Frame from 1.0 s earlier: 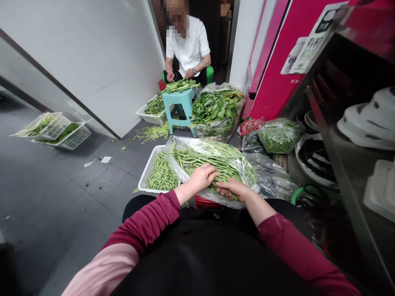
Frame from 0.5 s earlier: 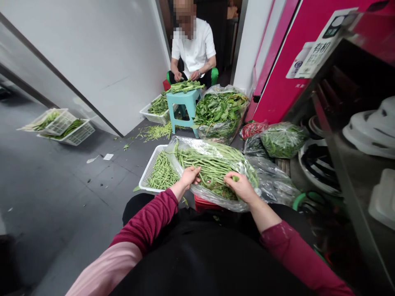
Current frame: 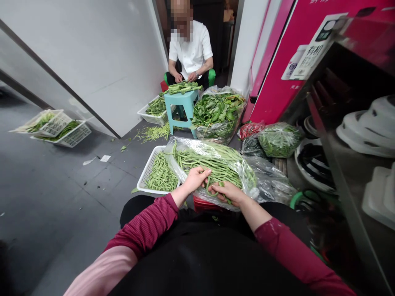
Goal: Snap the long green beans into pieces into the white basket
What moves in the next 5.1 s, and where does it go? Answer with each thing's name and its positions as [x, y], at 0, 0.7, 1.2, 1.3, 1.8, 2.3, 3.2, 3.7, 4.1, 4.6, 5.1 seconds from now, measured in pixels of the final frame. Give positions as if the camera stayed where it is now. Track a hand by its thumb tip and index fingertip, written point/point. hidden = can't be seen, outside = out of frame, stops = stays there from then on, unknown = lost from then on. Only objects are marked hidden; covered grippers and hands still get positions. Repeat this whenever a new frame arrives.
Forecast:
handful of snapped green bean pieces: [223, 193] [225, 194] [227, 190] [228, 190] [244, 181] [245, 180] [245, 177] [235, 184] [237, 190] stops
bunch of long green beans: hidden hidden hidden hidden hidden [219, 179] [213, 164] [216, 164] [210, 161] [195, 156] [194, 156]
left hand: [213, 171]/[211, 176] [223, 186]/[215, 185] [217, 171]/[216, 174] [218, 170]/[218, 174] [213, 177]/[214, 175] [216, 185]/[218, 183] [209, 172]/[206, 173] [212, 171]/[213, 172] [206, 161]/[207, 160] [202, 146]/[205, 148] [203, 148]/[201, 151]
right hand: [212, 185]/[211, 190] [215, 179]/[217, 184] [218, 177]/[216, 184] [219, 177]/[218, 184] [236, 168]/[237, 171] [238, 166]/[238, 170] [242, 164]/[240, 161] [229, 168]/[230, 177] [224, 177]/[225, 184] [226, 178]/[228, 189] [227, 174]/[229, 185]

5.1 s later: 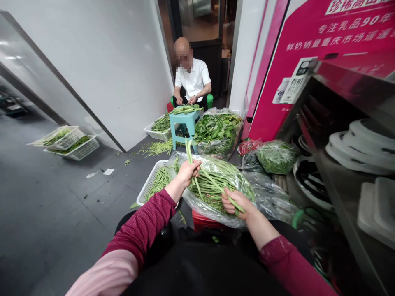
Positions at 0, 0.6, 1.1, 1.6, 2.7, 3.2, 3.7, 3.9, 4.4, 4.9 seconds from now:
handful of snapped green bean pieces: [236, 205] [232, 209] [227, 204] [234, 202] [234, 210] [234, 203] [229, 210] [229, 210] [233, 200] [233, 188]
bunch of long green beans: [194, 169] [203, 177] [212, 177] [213, 181] [220, 194] [201, 175] [215, 182] [214, 185] [205, 191] [206, 196]
left hand: [203, 162]/[201, 166] [215, 175]/[210, 177] [224, 187]/[220, 191] [218, 189]/[216, 191] [217, 200]/[214, 202] [205, 183]/[200, 190] [219, 191]/[214, 195] [218, 193]/[213, 198] [215, 186]/[213, 195] [216, 194]/[215, 203]
right hand: [225, 187]/[228, 199] [223, 190]/[220, 200] [222, 186]/[222, 194] [227, 185]/[230, 188] [221, 194]/[223, 202] [229, 184]/[230, 191] [219, 199]/[218, 201] [218, 198]/[219, 202] [227, 186]/[229, 186] [226, 188]/[228, 187]

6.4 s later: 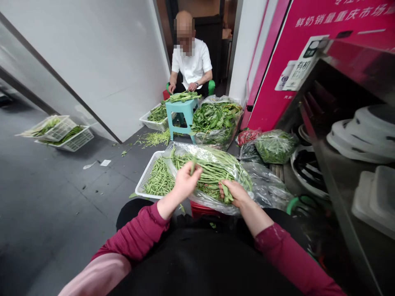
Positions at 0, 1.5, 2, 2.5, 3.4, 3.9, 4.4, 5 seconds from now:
handful of snapped green bean pieces: [226, 193] hidden hidden [250, 225] [219, 184] [223, 185] [223, 194] [220, 196]
bunch of long green beans: [193, 167] hidden hidden [237, 175] [202, 183] [208, 169] [209, 169] [210, 182]
right hand: [220, 181]/[221, 185] [244, 198]/[240, 205] unknown

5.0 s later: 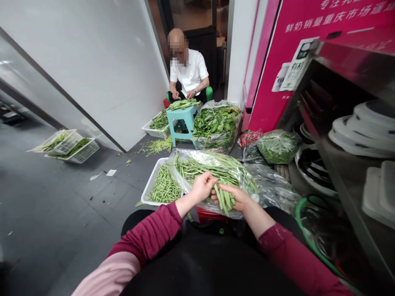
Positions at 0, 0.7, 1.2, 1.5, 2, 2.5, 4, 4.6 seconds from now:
handful of snapped green bean pieces: [225, 200] [186, 198] hidden hidden hidden hidden hidden hidden
bunch of long green beans: hidden hidden hidden hidden hidden [212, 171] hidden [187, 199]
left hand: [215, 178]/[212, 183] [207, 217]/[211, 214] [203, 220]/[204, 222] [198, 192]/[203, 189] [209, 190]/[210, 188] [207, 178]/[210, 178] unknown
right hand: [220, 185]/[218, 186] [178, 190]/[178, 190] [158, 178]/[160, 177] [219, 183]/[220, 184] [226, 193]/[225, 195] [232, 187]/[231, 187] [239, 165]/[236, 169] [233, 171]/[232, 171]

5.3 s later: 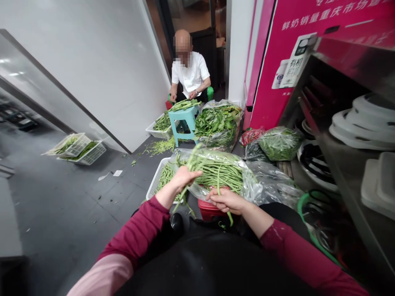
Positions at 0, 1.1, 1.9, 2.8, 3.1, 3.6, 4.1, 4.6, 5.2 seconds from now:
bunch of long green beans: [187, 174] [179, 161] [192, 171] [204, 184] [210, 174] [204, 189] [204, 186] [215, 182] [185, 180]
handful of snapped green bean pieces: hidden hidden hidden [232, 198] [221, 189] [238, 173] [230, 178] [228, 189] [234, 196]
left hand: [203, 172]/[196, 175] [188, 161]/[186, 167] [206, 172]/[203, 176] [215, 179]/[214, 184] [214, 180]/[210, 181] [218, 187]/[213, 191] [216, 188]/[213, 191] [215, 190]/[215, 192] [192, 165]/[195, 170]
right hand: [210, 198]/[208, 199] [218, 187]/[220, 196] [215, 190]/[218, 195] [219, 186]/[219, 192] [216, 187]/[218, 192] [229, 171]/[228, 170] [226, 178]/[226, 177] [220, 182]/[220, 185] [222, 191]/[216, 192]

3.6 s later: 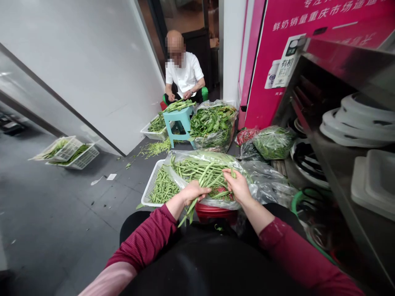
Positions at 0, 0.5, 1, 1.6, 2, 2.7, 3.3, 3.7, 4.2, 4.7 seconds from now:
bunch of long green beans: [199, 192] [199, 189] [210, 184] [179, 184] [188, 184] [195, 182] [209, 178] [197, 181] [201, 176] [218, 200]
handful of snapped green bean pieces: [233, 174] [225, 179] [224, 191] [228, 199] [225, 200] [224, 200] [224, 198] [226, 191] [222, 180] [230, 198]
left hand: [212, 190]/[207, 194] [211, 190]/[208, 193] [210, 193]/[210, 194] [186, 168]/[190, 172] [195, 170]/[193, 175] [207, 177]/[202, 182] [216, 184]/[212, 188] [209, 176]/[205, 184] [209, 184]/[205, 188] [215, 193]/[219, 190]
right hand: [223, 173]/[223, 171] [221, 180]/[221, 179] [215, 184]/[215, 187] [217, 193]/[211, 195] [216, 192]/[217, 198] [213, 184]/[215, 194] [213, 181]/[214, 190] [218, 176]/[220, 180] [217, 182]/[220, 182] [215, 185]/[215, 190]

